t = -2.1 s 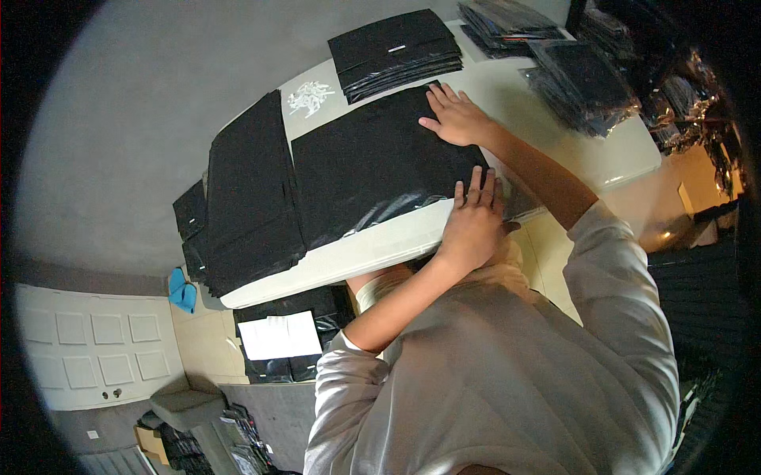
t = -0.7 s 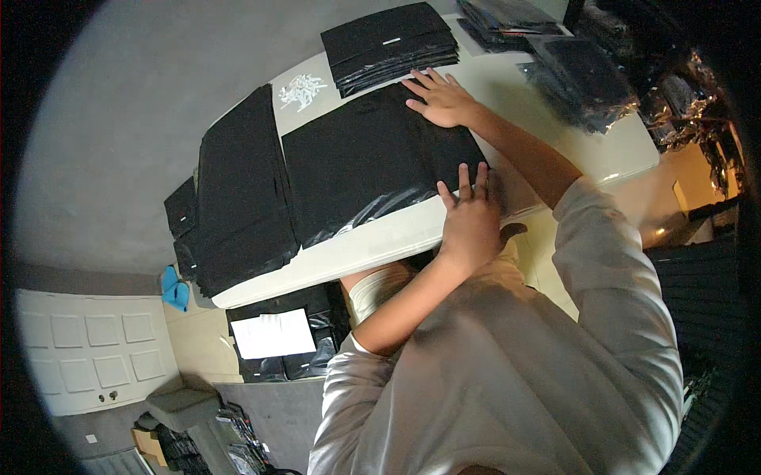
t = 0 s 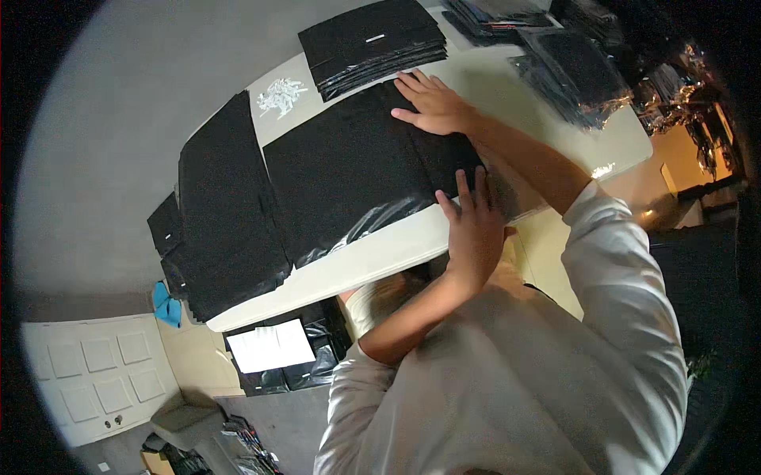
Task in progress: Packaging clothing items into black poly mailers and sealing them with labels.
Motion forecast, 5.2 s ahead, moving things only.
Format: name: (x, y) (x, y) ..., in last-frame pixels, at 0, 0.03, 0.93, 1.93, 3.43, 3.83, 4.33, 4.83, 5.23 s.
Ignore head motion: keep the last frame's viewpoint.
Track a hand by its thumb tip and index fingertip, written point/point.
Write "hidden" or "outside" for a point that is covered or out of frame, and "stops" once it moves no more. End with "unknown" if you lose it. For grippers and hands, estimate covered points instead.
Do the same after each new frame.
black poly mailer: (366, 166) (366, 166) (364, 160) (366, 164) (328, 177) (393, 169) (400, 166) (395, 160) (392, 170)
left hand: (510, 232)/(486, 181) (508, 232)/(485, 181) (499, 215)/(481, 173) (505, 221)/(485, 175) (314, 234)/(292, 241) (436, 241)/(424, 238) (333, 147)/(340, 133) (320, 165)/(323, 160) (316, 181)/(320, 175)
right hand: (395, 113)/(400, 80) (396, 113)/(399, 79) (438, 115)/(455, 124) (410, 80)/(421, 84) (345, 154)/(341, 153) (404, 140)/(400, 134) (415, 143)/(404, 136) (445, 120)/(432, 110) (457, 131)/(436, 117)

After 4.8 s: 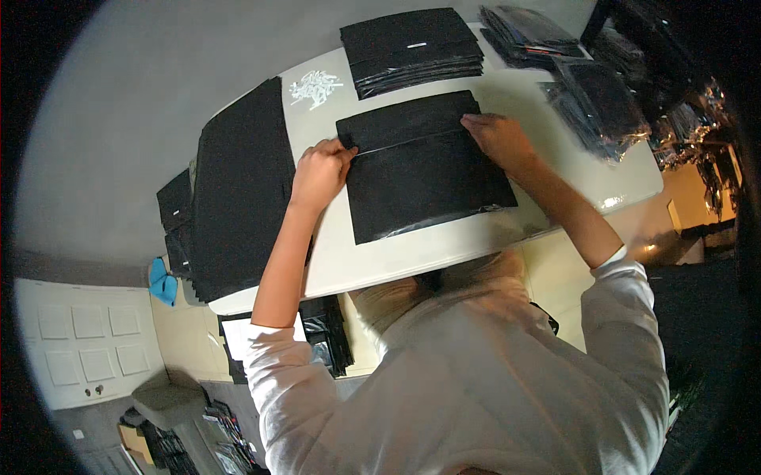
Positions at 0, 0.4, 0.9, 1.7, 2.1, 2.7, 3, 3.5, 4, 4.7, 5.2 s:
small white label: hidden hidden hidden hidden hidden hidden hidden hidden hidden (374, 109) (417, 143)
left hand: (351, 160)/(354, 156) (345, 175)/(349, 170) (402, 132)/(398, 110) (380, 169)/(331, 128) (351, 171)/(325, 124) (316, 108)/(311, 108) (318, 107)/(312, 109) (313, 118)/(313, 117) (326, 110)/(316, 110) (363, 108)/(365, 111) (404, 144)/(406, 142)
right hand: (477, 134)/(466, 123) (487, 147)/(468, 131) (406, 130)/(405, 111) (465, 129)/(465, 99) (476, 136)/(456, 102) (494, 131)/(468, 96) (492, 129)/(475, 95) (486, 127)/(472, 99) (482, 126)/(471, 99) (477, 121)/(471, 99) (475, 120)/(469, 99)

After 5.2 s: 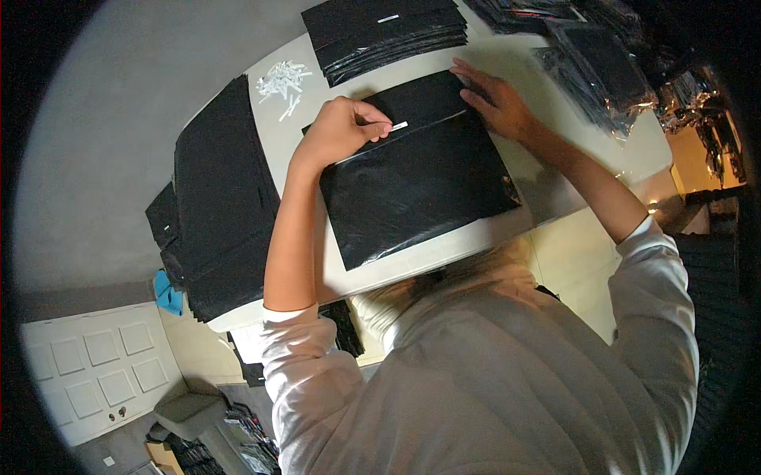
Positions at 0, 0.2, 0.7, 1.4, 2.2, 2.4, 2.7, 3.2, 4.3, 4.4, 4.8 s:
left hand: (385, 129)/(387, 127) (387, 135)/(389, 130) (386, 139)/(390, 132) (378, 102)/(382, 98) (343, 80)/(345, 79) (342, 83)/(345, 81) (351, 89)/(356, 89) (399, 108)/(402, 130) (398, 131)/(389, 125) (397, 128)/(388, 121) (395, 147)/(388, 133)
right hand: (463, 94)/(454, 71) (464, 94)/(455, 70) (461, 96)/(454, 70) (490, 62)/(478, 50) (417, 279)/(406, 277) (425, 265)/(417, 273) (425, 262)/(415, 269) (403, 149)/(396, 157) (403, 158)/(406, 162) (412, 122)/(414, 119) (425, 144)/(413, 134)

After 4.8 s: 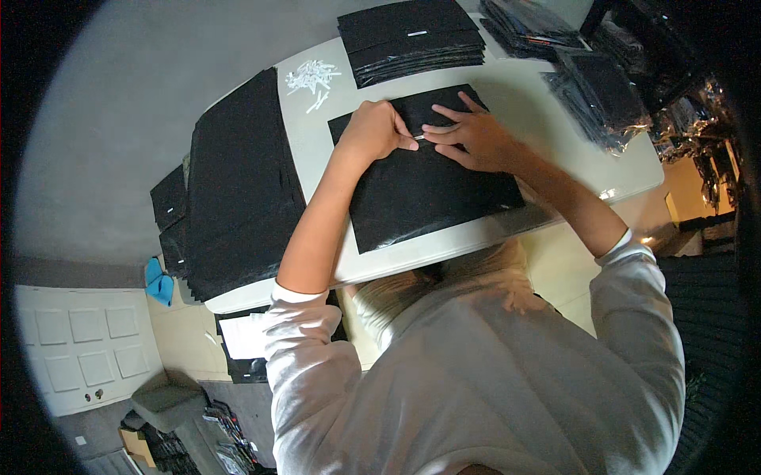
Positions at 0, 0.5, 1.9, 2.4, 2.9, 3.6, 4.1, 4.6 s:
black poly mailer: (424, 169) (427, 166) (432, 139) (425, 12) (428, 33) (402, 32) stops
small white label: (420, 137) (416, 136) (424, 118) outside (434, 7) (398, 9) stops
left hand: (412, 148)/(407, 135) (358, 167)/(347, 152) (418, 83)/(408, 79) outside (353, 42)/(353, 56) (347, 41)/(338, 51) (307, 91)/(305, 101) (273, 124)/(254, 113)
right hand: (440, 148)/(429, 140) (487, 136)/(483, 122) (502, 113)/(491, 110) outside (493, 32)/(504, 47) (460, 28)/(464, 33) (489, 36)/(489, 31) (487, 35)/(491, 22)

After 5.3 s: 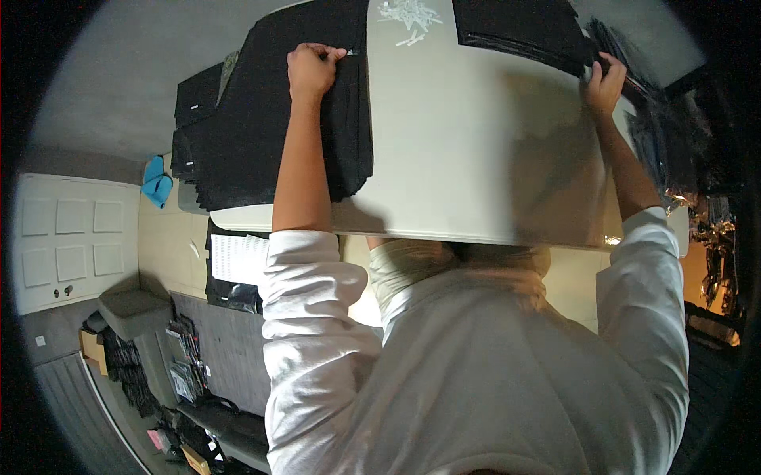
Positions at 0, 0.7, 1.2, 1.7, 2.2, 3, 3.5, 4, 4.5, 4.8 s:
black poly mailer: (291, 101) (289, 100) (290, 93) (291, 92) (292, 95) (446, 107) (534, 127) outside (428, 102) (429, 124)
left hand: (344, 51)/(331, 53) (290, 38)/(309, 38) (280, 42)/(301, 40) (280, 42)/(301, 40) (280, 42)/(302, 41) outside (342, 81)/(336, 72) outside (278, 163)/(286, 157) (289, 193)/(305, 175)
right hand: (591, 59)/(597, 52) (348, 84)/(358, 104) (331, 87)/(349, 100) (322, 75)/(348, 86) (324, 92)/(344, 103) outside (658, 52)/(672, 58) outside (553, 181)/(543, 157) (547, 202)/(539, 181)

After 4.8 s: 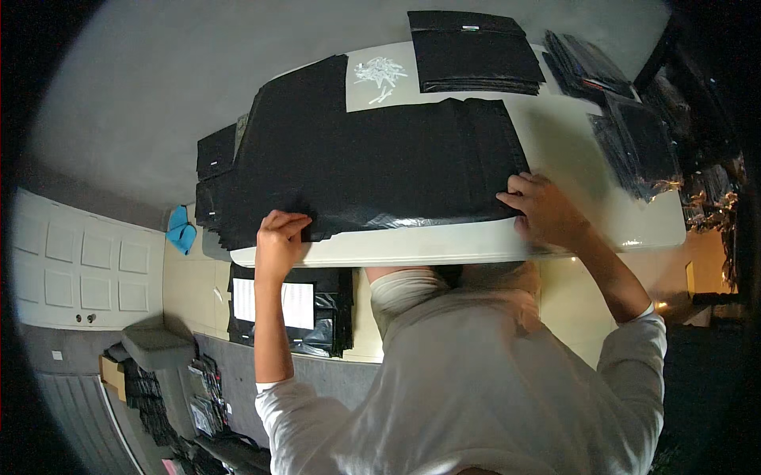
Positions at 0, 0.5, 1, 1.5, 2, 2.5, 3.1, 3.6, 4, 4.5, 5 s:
black poly mailer: (404, 166) (419, 166) (430, 169) stops
black garment in clear bag: (643, 142) (643, 142) (643, 142) (643, 142) (643, 142) (643, 142) (649, 142) (641, 130) (534, 115) (528, 156) (560, 152)
left hand: (295, 232)/(307, 218) (346, 136)/(343, 117) (354, 137)/(337, 116) (356, 128)/(341, 109) (363, 121)/(347, 102) (365, 123)/(352, 103) unknown
right hand: (518, 218)/(507, 200) (453, 135)/(452, 104) (469, 142)/(473, 109) unknown

